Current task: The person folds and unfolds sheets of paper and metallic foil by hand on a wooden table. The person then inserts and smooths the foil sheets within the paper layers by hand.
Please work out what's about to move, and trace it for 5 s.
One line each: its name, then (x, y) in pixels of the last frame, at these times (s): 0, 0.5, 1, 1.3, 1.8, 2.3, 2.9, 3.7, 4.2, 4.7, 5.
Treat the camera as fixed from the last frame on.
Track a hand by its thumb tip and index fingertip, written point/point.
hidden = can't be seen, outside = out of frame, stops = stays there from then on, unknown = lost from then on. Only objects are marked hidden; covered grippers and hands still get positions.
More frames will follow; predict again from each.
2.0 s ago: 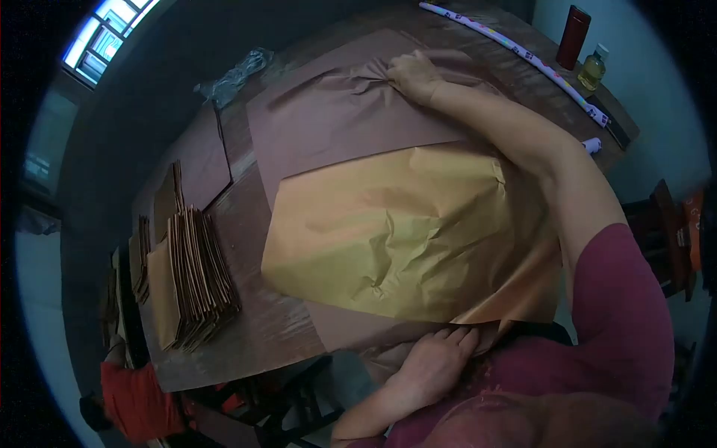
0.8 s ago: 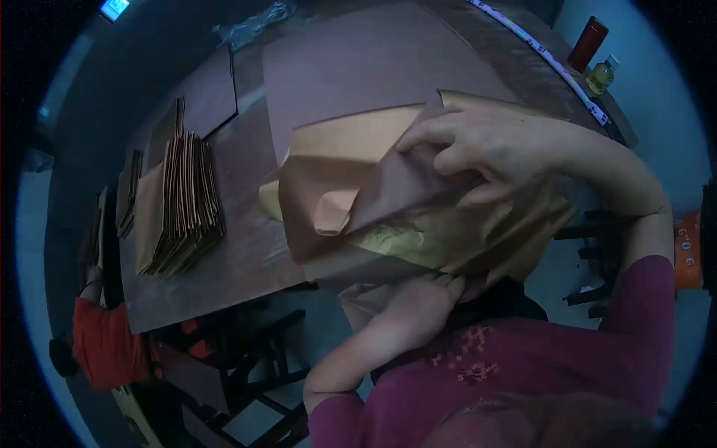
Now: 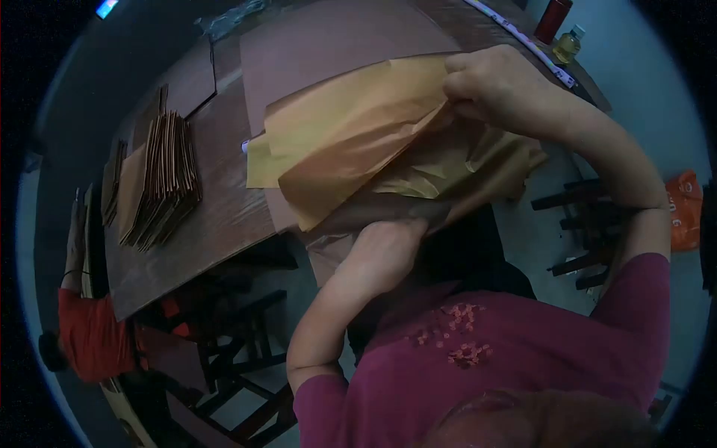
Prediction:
gold foil paper sheets with brown backing: (387, 146) (423, 163) (450, 168) (425, 143) (398, 143) (414, 148) (435, 162) (442, 161) (442, 159) (445, 162) (432, 162)
left hand: (412, 243)/(419, 230) (422, 246)/(432, 229) (424, 251)/(431, 236) (431, 252)/(436, 237) (426, 244)/(433, 229) (421, 245)/(429, 232) (428, 252)/(436, 236) (425, 255)/(439, 238) (422, 254)/(433, 235) (426, 254)/(441, 231) (423, 254)/(440, 233)
right hand: (460, 103)/(467, 93) (503, 154)/(519, 145) (544, 118)/(538, 108) (539, 118)/(536, 116) (384, 124)/(379, 90) (403, 84)/(398, 81) (522, 134)/(513, 124) (539, 195)/(538, 178) (532, 196)/(533, 187) (528, 222)/(540, 208) (511, 217)/(516, 198)

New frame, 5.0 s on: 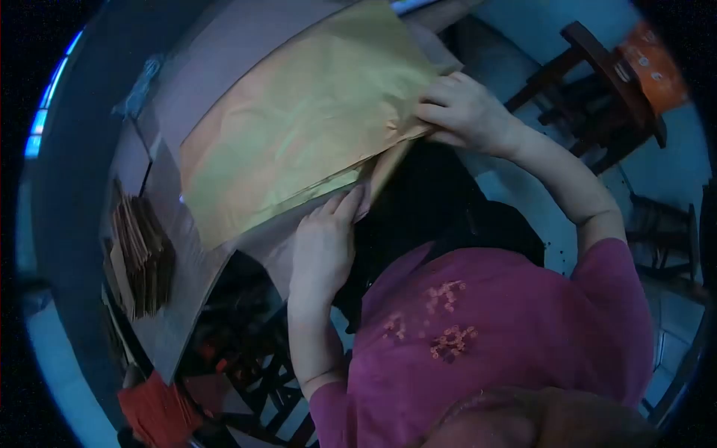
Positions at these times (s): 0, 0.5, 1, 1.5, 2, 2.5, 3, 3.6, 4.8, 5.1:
gold foil paper sheets with brown backing: (308, 129) (263, 134) (254, 150) (253, 155) (294, 90) (258, 48) (263, 79) (242, 38) outside outside
left hand: (347, 219)/(357, 190) (338, 214)/(342, 197) (328, 212)/(323, 194) (323, 215)/(318, 190) (252, 173)/(253, 158) (167, 83)/(182, 59) (181, 84)/(190, 66) (159, 78)/(170, 57) (155, 51)/(172, 38) (160, 48)/(178, 33)
right hand: (434, 137)/(423, 115) (406, 52)/(380, 49) (427, 54)/(411, 49) (441, 49)/(430, 44) (441, 20)/(425, 14) (301, 34)/outside (251, 78)/(225, 54) (302, 10)/outside outside outside

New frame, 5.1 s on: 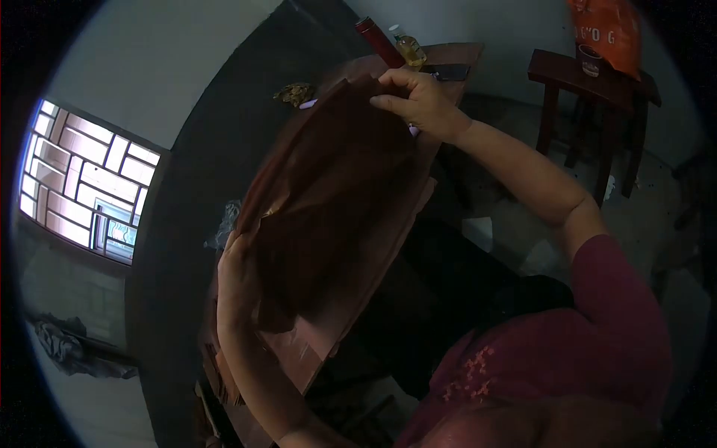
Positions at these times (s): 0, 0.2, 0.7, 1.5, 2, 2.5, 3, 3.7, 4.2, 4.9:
gold foil paper sheets with brown backing: (327, 196) (326, 197) (323, 203) (318, 196) (298, 215) (290, 224) (294, 227) (294, 229) (288, 229) (275, 235)
thick lilac patterned rod: (413, 130) (413, 130) (413, 130) (413, 130) (394, 143) (387, 146) (390, 143) (390, 142) (385, 151) (372, 171)
left hand: (252, 242)/(259, 229) (253, 238)/(260, 224) (250, 239)/(259, 226) (242, 243)/(249, 230) (233, 264)/(229, 251) (222, 292)/(211, 285) (224, 296)/(218, 286) (218, 300)/(211, 290) (212, 302)/(205, 292) (201, 299)/(192, 290)
right hand: (375, 102)/(368, 93) (372, 100)/(367, 95) (360, 119)/(357, 113) (344, 90)/(338, 71) (329, 86)/(313, 74) (338, 77)/(331, 77) (349, 69)/(344, 67) (352, 67)/(346, 61) (348, 67)/(342, 62) (302, 87)/(296, 81)

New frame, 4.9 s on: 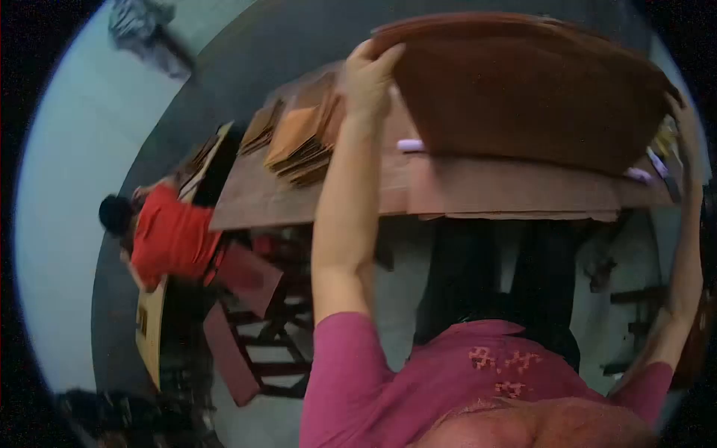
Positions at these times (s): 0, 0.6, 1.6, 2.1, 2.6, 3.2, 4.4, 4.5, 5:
gold foil paper sheets with brown backing: (527, 95) (503, 98) (556, 93) (552, 91) (523, 98) (558, 108) (527, 35) (526, 29) (551, 148)
thick lilac patterned rod: (639, 176) (627, 171) (651, 175) (650, 176) (641, 169) (645, 174) (593, 105) (592, 101) (589, 107)
left hand: (404, 47)/(401, 33) (397, 49)/(390, 37) (388, 27)/(392, 19) (394, 31)/(395, 23) (415, 13)/(388, 2) (553, 37)/(537, 30) (501, 12)/outside (501, 16)/(502, 3) (512, 176)/(520, 166)
right hand: (637, 70)/(633, 59) (517, 37)/(513, 24) (641, 67)/(637, 57) (647, 67)/(641, 56) (649, 80)/(645, 66) (654, 103)/(651, 87) (594, 119)/(591, 108) (592, 115)/(590, 106) (592, 109)/(591, 103)

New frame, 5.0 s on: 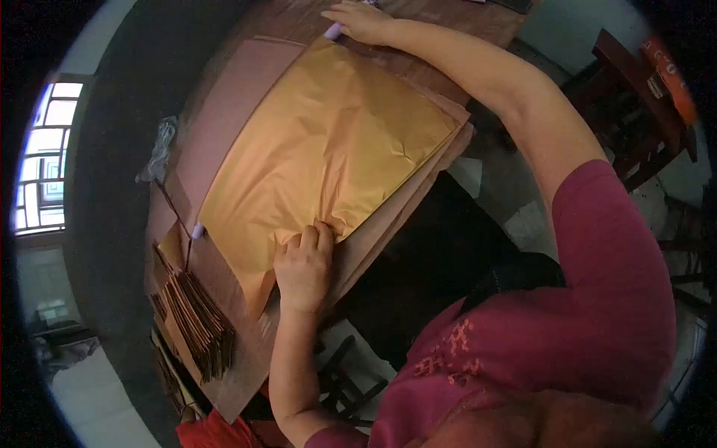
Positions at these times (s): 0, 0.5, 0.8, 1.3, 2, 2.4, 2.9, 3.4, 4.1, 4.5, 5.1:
gold foil paper sheets with brown backing: (325, 157) (305, 181) (289, 211) (283, 208) (301, 187) (311, 183) (296, 195) (290, 191) (301, 185) (305, 189) (290, 192)
thick lilac patterned rod: (335, 29) (353, 23) stops
left hand: (318, 244)/(315, 224) (327, 242)/(325, 232) (327, 237)/(325, 233) (304, 272)/(302, 267) (284, 301)/(283, 289) (290, 302)/(287, 289) (270, 309)/(270, 303) (259, 298)/(259, 289) (254, 297)/(256, 289) (252, 303)/(258, 297) (253, 297)/(257, 295)
right hand: (337, 30)/(334, 23) (396, 199)/(363, 174) (367, 235)/(330, 218) (357, 206)/(343, 197) (429, 144)/(416, 134) (446, 123)/(437, 117) (442, 107)/(439, 103) (426, 90)/(431, 89) (433, 99)/(425, 89) (439, 108)/(430, 101) (422, 79)/(420, 75)

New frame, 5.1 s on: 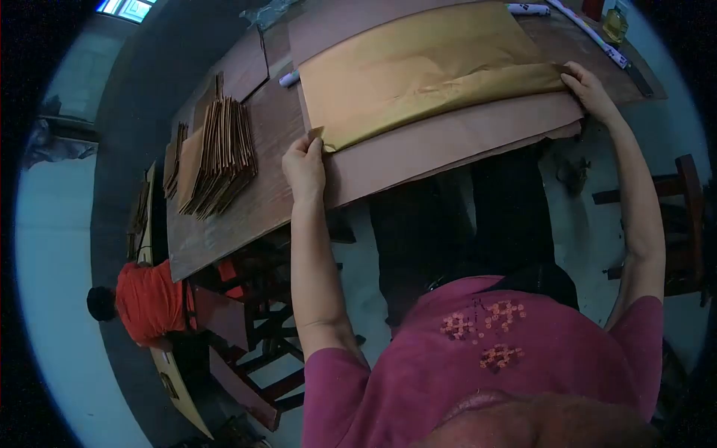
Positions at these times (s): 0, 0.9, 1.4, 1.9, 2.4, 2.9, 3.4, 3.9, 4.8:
left hand: (318, 137)/(318, 142) (319, 140)/(314, 146) (323, 145)/(308, 146) (330, 141)/(326, 127) (376, 119)/(342, 126) (397, 127)/(340, 127) stops
right hand: (563, 73)/(561, 71) (557, 70)/(557, 68) (558, 70)/(557, 61) (559, 71)/(542, 44) (558, 72)/(543, 48) (557, 72)/(543, 49) (565, 72)/(551, 47) (426, 145)/(425, 104) (536, 101)/(554, 74)

